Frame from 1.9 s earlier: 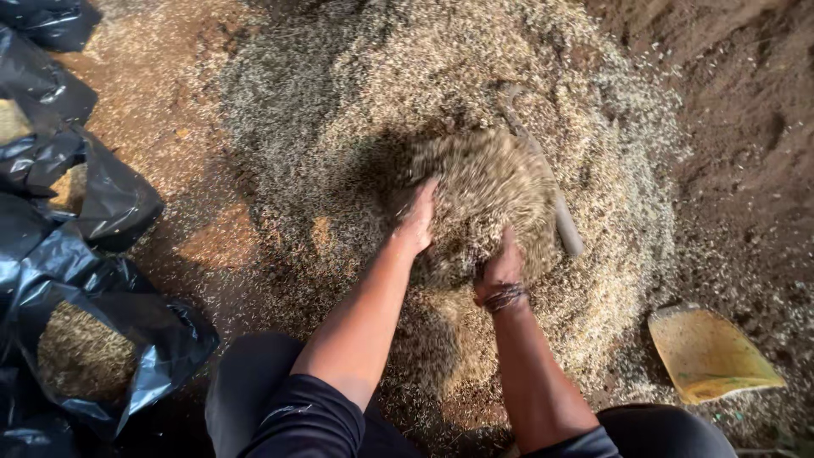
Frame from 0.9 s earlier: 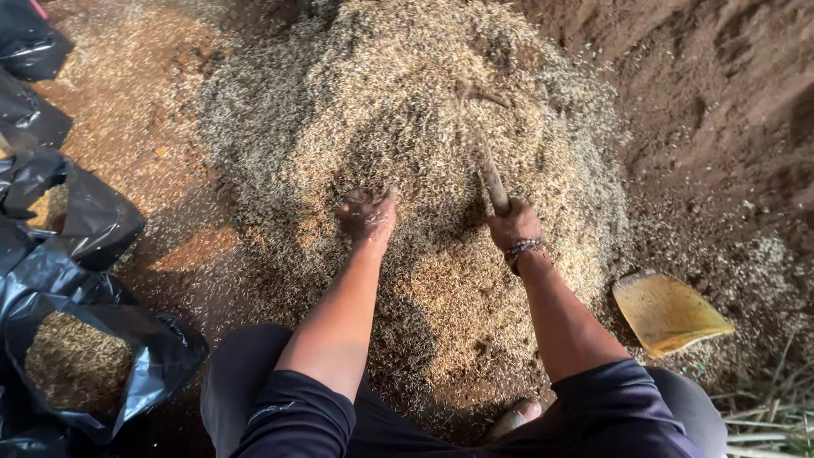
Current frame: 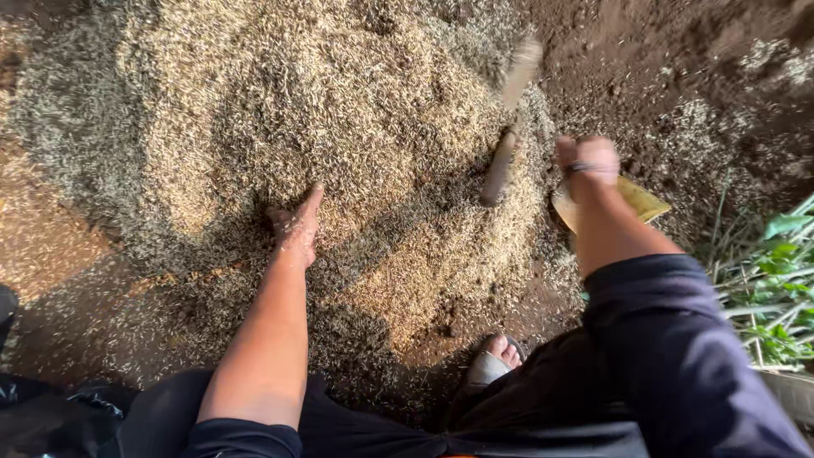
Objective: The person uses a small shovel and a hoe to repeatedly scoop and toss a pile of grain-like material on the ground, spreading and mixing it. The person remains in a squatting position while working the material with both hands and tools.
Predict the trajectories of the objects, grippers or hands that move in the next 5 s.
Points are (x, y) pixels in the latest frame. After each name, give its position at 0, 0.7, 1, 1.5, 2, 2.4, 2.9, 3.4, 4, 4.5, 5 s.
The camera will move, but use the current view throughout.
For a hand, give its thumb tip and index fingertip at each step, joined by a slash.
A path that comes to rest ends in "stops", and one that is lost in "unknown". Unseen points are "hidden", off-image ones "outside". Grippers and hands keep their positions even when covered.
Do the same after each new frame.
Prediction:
yellow plastic scoop: (617, 204) (587, 193) (543, 84) (445, 131) (427, 196) (405, 200) (258, 32) (411, 113) (406, 246) (372, 238) outside
small wooden-handled hoe: (509, 137) (498, 168) stops
pile of rice husks mixed with soil: (305, 140) (328, 137) (307, 151) (302, 134) (309, 128) (313, 123) (275, 142) (276, 126) (305, 136) (289, 128) (267, 151)
left hand: (322, 189)/(270, 213) (296, 178)/(221, 185) (291, 151)/(235, 168) (277, 151)/(241, 170) (335, 159)/(287, 161) (331, 136)/(319, 152) (158, 150)/(206, 166) (227, 171)/(207, 194) (297, 205)/(258, 222) (288, 166)/(297, 165) (159, 169)/(209, 184)
right hand: (569, 139)/(589, 156) (597, 194)/(612, 188) (552, 94)/(580, 37) (449, 135)/(463, 86) (441, 191)/(436, 190) (418, 198)/(408, 195) (204, 28)/(276, 35) (428, 108)/(446, 84) (420, 251)/(417, 249) (396, 233)/(387, 240) outside

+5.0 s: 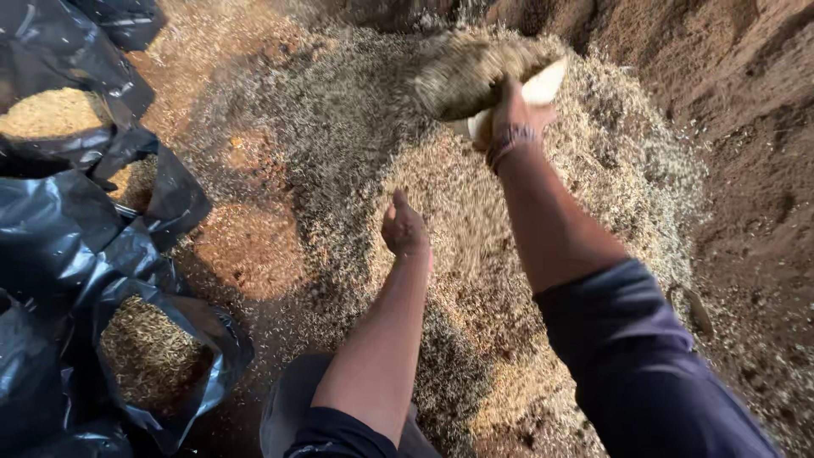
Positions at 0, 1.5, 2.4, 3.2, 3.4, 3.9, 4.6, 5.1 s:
yellow plastic scoop: (509, 95) (630, 305) (535, 248) (518, 179) (517, 234) (585, 306) (544, 273) (546, 108)
pile of rice husks mixed with soil: (477, 210) (476, 188) (491, 193) (493, 201) (488, 185) (474, 185) (491, 194) (479, 210)
left hand: (395, 185)/(408, 209) (472, 246)/(419, 250) (423, 215)/(398, 229) (429, 232)/(389, 240) (445, 230)/(400, 230) (471, 239)/(423, 239) (435, 185)/(414, 197) (408, 215)/(388, 233)
right hand: (507, 87)/(531, 105) (648, 322)/(684, 291) (553, 231)/(542, 231) (526, 224)/(507, 180) (525, 265)/(521, 220) (604, 314)/(595, 311) (570, 268)/(548, 260) (548, 112)/(614, 100)

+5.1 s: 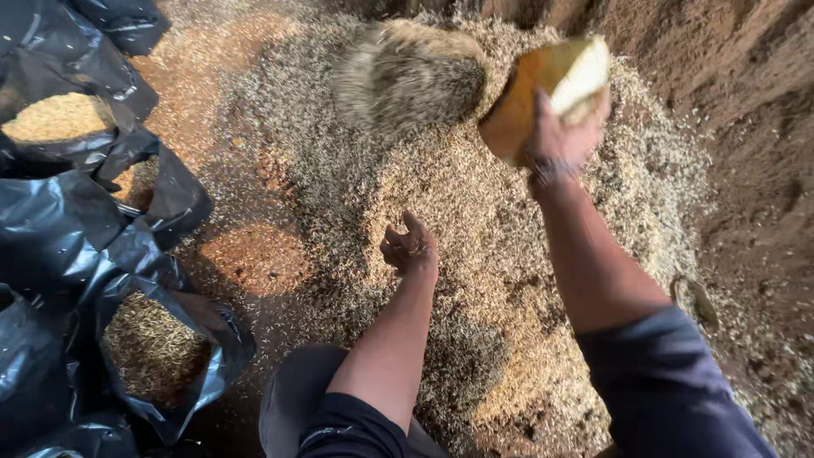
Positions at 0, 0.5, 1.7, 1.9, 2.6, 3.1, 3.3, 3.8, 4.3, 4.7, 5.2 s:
yellow plastic scoop: (541, 99) (601, 364) (538, 140) (573, 69) (613, 433) (491, 369) (494, 361) (523, 226) (588, 202) (642, 307) (639, 356)
pile of rice husks mixed with soil: (477, 204) (479, 193) (487, 208) (487, 211) (477, 225) (482, 226) (484, 217) (488, 199) (476, 191) (466, 200) (453, 208)
left hand: (406, 210)/(387, 228) (446, 272)/(400, 276) (411, 220)/(391, 237) (412, 234)/(389, 255) (412, 285)/(364, 306) (438, 312)/(404, 324) (472, 308)/(437, 309) (415, 199)/(380, 209) (379, 273)/(339, 294) (436, 286)/(410, 300) (419, 306)/(381, 317)
right hand: (542, 103)/(609, 90) (634, 360)/(634, 349) (549, 138)/(547, 138) (555, 89)/(627, 71) (641, 439)/(642, 420) (496, 376)/(495, 371) (495, 371)/(491, 371) (545, 207)/(524, 225) (612, 213)/(637, 193) (630, 314)/(675, 291) (659, 360)/(689, 353)

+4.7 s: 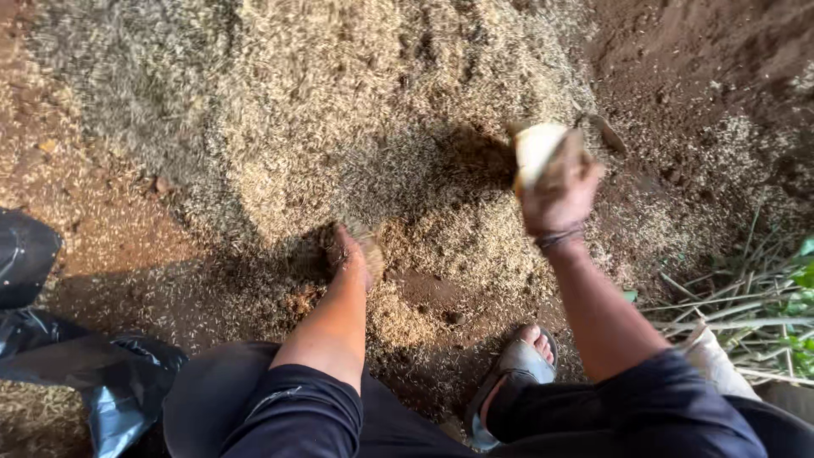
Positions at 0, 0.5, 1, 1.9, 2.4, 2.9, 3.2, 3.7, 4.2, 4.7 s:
yellow plastic scoop: (541, 159) (554, 208) (559, 249) (467, 243) (387, 63) (513, 47) (523, 163) (534, 176) (598, 296) (518, 286)
pile of rice husks mixed with soil: (337, 114) (332, 130) (337, 132) (367, 114) (361, 97) (327, 104) (327, 104) (334, 114) (328, 134) (336, 139)
left hand: (347, 219)/(332, 243) (340, 246)/(309, 271) (356, 229)/(313, 261) (410, 205)/(383, 229) (282, 177)/(268, 198) (337, 193)/(299, 205) (340, 208)/(296, 209) (366, 232)/(323, 230) (367, 282)/(339, 315) (416, 245)/(413, 273)
right hand: (534, 171)/(563, 130) (570, 204)/(596, 186) (583, 255)/(591, 234) (471, 253)/(470, 257) (421, 37)/(394, 68) (533, 67)/outside (518, 186)/(549, 139) (541, 195)/(562, 152) (615, 319)/(656, 285) (534, 287)/(538, 267)

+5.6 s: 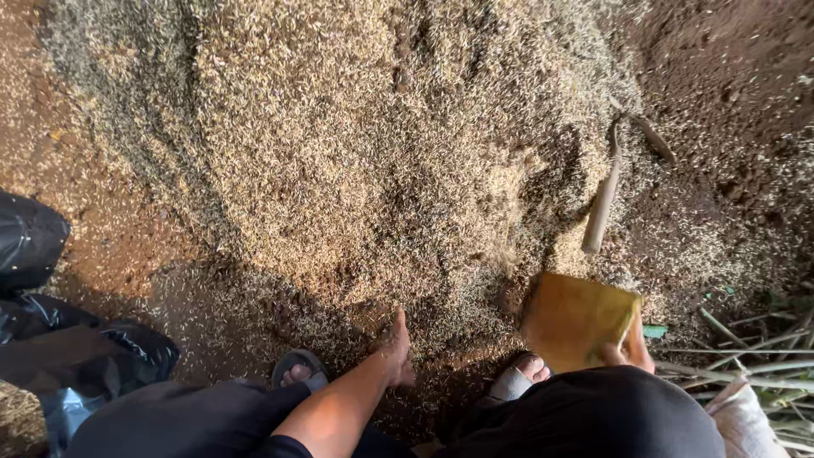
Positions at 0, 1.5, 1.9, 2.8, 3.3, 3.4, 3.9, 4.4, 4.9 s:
yellow plastic scoop: (580, 323) outside (446, 108) (377, 366) (347, 268) (345, 308) (415, 201) (512, 218) (512, 218)
pile of rice husks mixed with soil: (350, 140) (347, 112) (349, 105) (380, 158) (344, 152) (345, 151) (347, 136) (333, 141) (330, 124)
dark clump of soil: hidden hidden hidden hidden hidden (278, 285) (278, 285) (278, 285) (321, 245)
left hand: (395, 306)/(401, 333) (296, 186)/(289, 208) (311, 196)/(337, 229) (280, 274)/(253, 275) (247, 298)/(229, 314) (245, 298)/(227, 316) (346, 257)/(300, 276) (354, 249)/(295, 267) (377, 224)/(361, 226)
right hand: (603, 346)/(621, 315) outside (463, 123)/(497, 16) (377, 358)/(382, 321) (354, 273)/(342, 252) (345, 304)/(348, 272) (436, 186)/(429, 178) (396, 245)/(403, 199) (389, 233)/(388, 217)

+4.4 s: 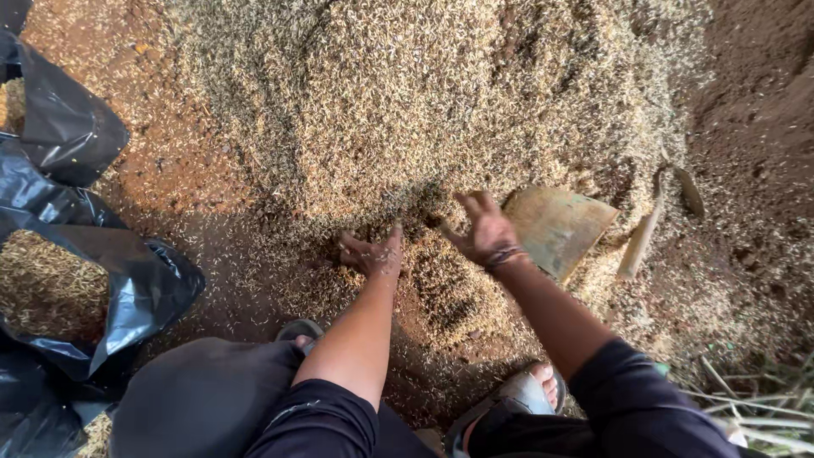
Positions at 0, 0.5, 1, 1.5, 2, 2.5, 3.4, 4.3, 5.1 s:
pile of rice husks mixed with soil: (432, 114) (442, 97) (442, 97) (442, 97) (432, 115) (431, 112) (444, 114) (431, 118) (452, 75)
dark clump of soil: (432, 219) (419, 210) (489, 174) (493, 190) hidden hidden hidden hidden hidden
left hand: (401, 226)/(339, 230) (429, 208)/(411, 206) (479, 135)/(463, 152) (451, 140)/(417, 157) (403, 217)/(358, 230) (415, 205)/(393, 225) (288, 209)/(268, 234) (324, 224)/(309, 232) (582, 293)/(584, 238)
right hand: (446, 230)/(461, 189) (433, 221)/(433, 207) (484, 174)/(491, 157) (503, 156)/(482, 188) (493, 305)/(511, 291) (439, 228)/(453, 224) (456, 270)/(468, 259) (402, 250)/(373, 243) (627, 234)/(646, 229)

